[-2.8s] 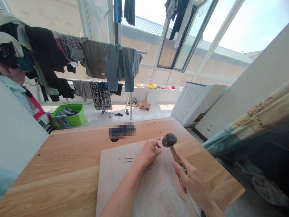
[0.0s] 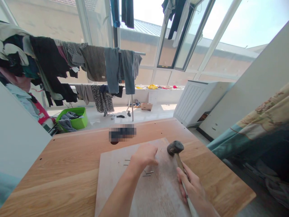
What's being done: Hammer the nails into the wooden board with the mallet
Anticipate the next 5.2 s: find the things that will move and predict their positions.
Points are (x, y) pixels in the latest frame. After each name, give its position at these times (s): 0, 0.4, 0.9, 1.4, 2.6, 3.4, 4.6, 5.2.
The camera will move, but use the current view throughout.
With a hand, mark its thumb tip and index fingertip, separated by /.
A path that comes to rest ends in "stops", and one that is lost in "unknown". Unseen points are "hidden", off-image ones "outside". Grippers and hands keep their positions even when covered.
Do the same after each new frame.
black rubber mallet with wooden handle: (182, 168) (181, 168) (181, 168) (181, 167) (177, 175) (175, 177) (171, 170) (163, 169)
small steel nail: (149, 172) (149, 172) (149, 172) (149, 172) (149, 172) (148, 152) stops
left hand: (155, 163)/(155, 159) (156, 163)/(155, 159) (150, 152)/(154, 154) (153, 152)/(158, 150) (153, 155)/(155, 148) (145, 157)/(148, 159) (147, 154)/(151, 150) (146, 155)/(152, 146)
right hand: (176, 168)/(173, 162) (176, 168)/(173, 163) (176, 168)/(173, 166) (175, 167)/(172, 165) (175, 182)/(172, 175) (175, 185)/(170, 177) (168, 174)/(163, 168) (160, 174)/(157, 164)

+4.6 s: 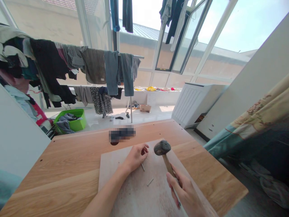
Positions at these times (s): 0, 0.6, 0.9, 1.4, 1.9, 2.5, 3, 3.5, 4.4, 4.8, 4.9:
black rubber mallet with wooden handle: (170, 169) (161, 168) (168, 176) (169, 176) (168, 176) (168, 175) (155, 169) (165, 177) (168, 178) stops
small steel nail: (143, 167) (143, 167) (142, 164) (141, 158) (141, 153) (141, 153) (140, 152) (141, 153) stops
small steel nail: hidden hidden hidden hidden (144, 164) (144, 164) (144, 164) (144, 164) (135, 155) stops
left hand: (146, 154)/(150, 150) (146, 155)/(151, 147) (144, 163)/(142, 161) (143, 169)/(149, 171) (139, 154)/(141, 154) (140, 155)/(143, 156) (140, 156)/(144, 149) (143, 158)/(145, 157) (133, 155)/(137, 156) stops
right hand: (166, 172)/(162, 167) (159, 172)/(156, 164) (167, 182)/(163, 173) (167, 181)/(162, 173) (167, 181)/(162, 173) (167, 180)/(163, 173) (153, 172)/(150, 163) (165, 185)/(163, 174) (168, 185)/(165, 176) (168, 185)/(164, 175) (167, 186)/(163, 177)

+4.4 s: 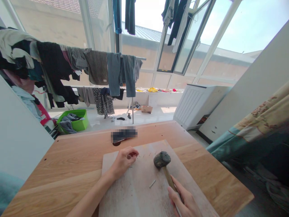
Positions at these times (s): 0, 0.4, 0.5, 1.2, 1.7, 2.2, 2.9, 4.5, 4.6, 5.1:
black rubber mallet with wooden handle: (170, 180) (170, 179) (170, 179) (154, 171) (157, 173) (170, 176) (171, 176) (145, 173) (143, 175) (154, 176)
small steel nail: (152, 184) (152, 184) (152, 184) (152, 184) (152, 184) (143, 172) (132, 158) (130, 155) (129, 156) (132, 160)
left hand: (135, 156)/(139, 157) (134, 157)/(138, 157) (134, 157)/(138, 157) (137, 158)/(140, 152) (137, 157)/(137, 150) (160, 191)/(159, 190) (129, 158)/(133, 162) (132, 161)/(134, 157) (131, 160)/(133, 158) (127, 163)/(128, 162)
right hand: (171, 187)/(167, 178) (170, 187)/(166, 177) (169, 188)/(165, 179) (151, 176)/(149, 166) (155, 178)/(152, 168) (168, 181)/(165, 173) (169, 180)/(164, 174) (143, 180)/(142, 168) (142, 182)/(142, 169) (154, 184)/(152, 174)

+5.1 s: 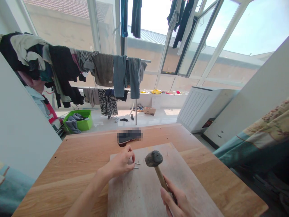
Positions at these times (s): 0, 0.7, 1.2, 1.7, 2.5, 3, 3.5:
small steel nail: (137, 164) (131, 160) (130, 160) (131, 162) (131, 161) (133, 159) (135, 159)
left hand: (133, 164)/(135, 163) (127, 164)/(128, 166) (125, 168)/(126, 169) (127, 166)/(130, 169) (127, 163)/(128, 169) (128, 163)/(130, 169) (134, 163)/(139, 162)

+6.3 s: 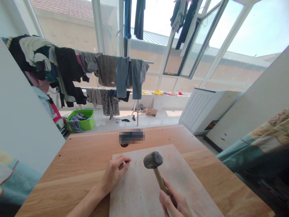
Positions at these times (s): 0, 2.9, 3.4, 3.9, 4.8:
black rubber mallet with wooden handle: (161, 181) (236, 192) stops
pale wooden board: (158, 187) (210, 192) (194, 191) (162, 189) (159, 190)
small steel nail: (129, 163) (171, 153) (171, 153) (171, 153) hidden
left hand: (128, 163)/(131, 164) (178, 215)/(176, 192) (158, 194)/(163, 185) (121, 184)/(121, 176) (138, 158)/(139, 158)

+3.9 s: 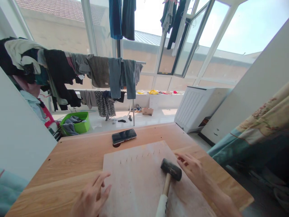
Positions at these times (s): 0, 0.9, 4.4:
black rubber mallet with wooden handle: (166, 189) (166, 189) (181, 184)
left hand: (110, 184)/(111, 176) (128, 157)/(130, 157) (137, 165)/(142, 164)
right hand: (178, 161)/(173, 156) (150, 152)/(147, 157) (181, 194)/(180, 177)

